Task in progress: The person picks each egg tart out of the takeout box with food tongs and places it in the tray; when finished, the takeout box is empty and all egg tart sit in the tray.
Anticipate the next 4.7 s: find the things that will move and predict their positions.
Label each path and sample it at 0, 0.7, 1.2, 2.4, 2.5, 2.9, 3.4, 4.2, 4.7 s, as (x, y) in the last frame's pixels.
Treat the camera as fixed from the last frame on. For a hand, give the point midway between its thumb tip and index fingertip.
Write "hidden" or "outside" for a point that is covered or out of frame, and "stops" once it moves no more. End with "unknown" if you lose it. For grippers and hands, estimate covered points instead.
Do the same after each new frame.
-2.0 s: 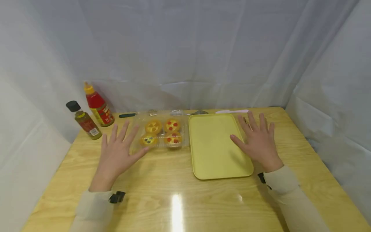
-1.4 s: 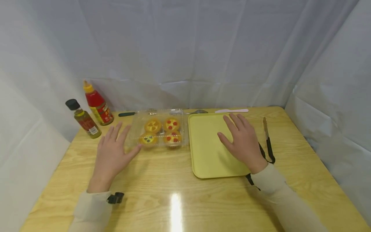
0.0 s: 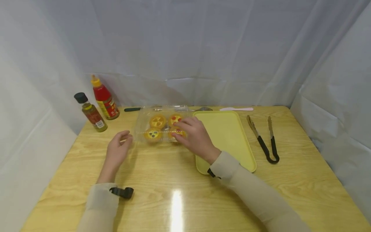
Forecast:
left hand: (127, 133) (129, 135) (130, 136) stops
right hand: (169, 130) (147, 134) (136, 132) (132, 132) (132, 132) (133, 133) (133, 130) (143, 110) (155, 98)

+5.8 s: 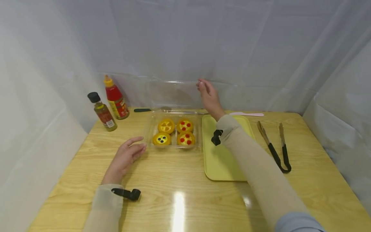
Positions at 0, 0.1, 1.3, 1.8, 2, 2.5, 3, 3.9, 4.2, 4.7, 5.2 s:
metal food tongs with black handle: (276, 146) (276, 146) (276, 146) (276, 146) (276, 146) (276, 146) (276, 146) (276, 146) (276, 146) (277, 145) (282, 135)
right hand: (194, 83) (195, 83) (198, 94) (202, 95) (205, 95) (221, 104) (243, 118) (268, 134) (268, 139) (269, 142) (275, 137)

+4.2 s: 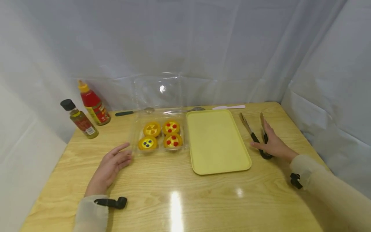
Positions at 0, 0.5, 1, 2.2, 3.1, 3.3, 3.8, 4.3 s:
metal food tongs with black handle: (258, 135) (257, 134) (260, 124) (243, 120) (218, 117) (212, 116) (198, 116) (179, 124)
right hand: (251, 130) (252, 132) (257, 127) (239, 124) (218, 122) (214, 123) (202, 127) (187, 132)

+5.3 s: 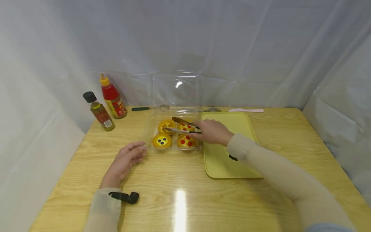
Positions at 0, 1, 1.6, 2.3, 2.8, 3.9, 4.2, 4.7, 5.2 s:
metal food tongs with black handle: (187, 127) (186, 126) (198, 121) (193, 127) (187, 127) (201, 124) (213, 124) (229, 124) (227, 122)
egg tart with yellow fruit pieces: (166, 126) (168, 125) (173, 128) (170, 128) (170, 127) (181, 120) (194, 119) (210, 118) (211, 118)
right hand: (186, 130) (186, 130) (196, 126) (194, 131) (186, 130) (201, 130) (213, 129) (228, 128) (226, 126)

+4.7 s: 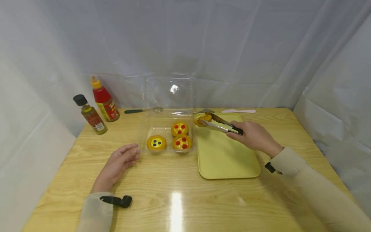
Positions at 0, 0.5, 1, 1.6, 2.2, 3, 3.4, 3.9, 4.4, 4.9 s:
metal food tongs with black handle: (223, 124) (221, 123) (224, 128) (224, 129) (217, 127) (197, 130) (193, 130) stops
right hand: (221, 129) (220, 127) (223, 132) (223, 132) (216, 131) (196, 131) (194, 133) stops

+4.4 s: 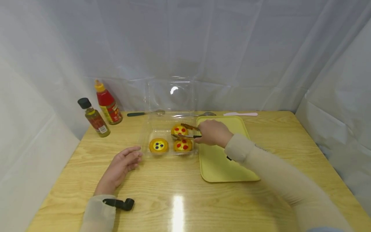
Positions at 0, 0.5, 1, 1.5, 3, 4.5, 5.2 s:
metal food tongs with black handle: (191, 132) (193, 131) (196, 130) (199, 127) (247, 131) (236, 132) (212, 138)
egg tart with red berries: (180, 131) (180, 130) (181, 127) (182, 124) (230, 124) stops
right hand: (194, 139) (193, 136) (194, 133) (197, 130) (243, 136) (233, 141) (211, 144)

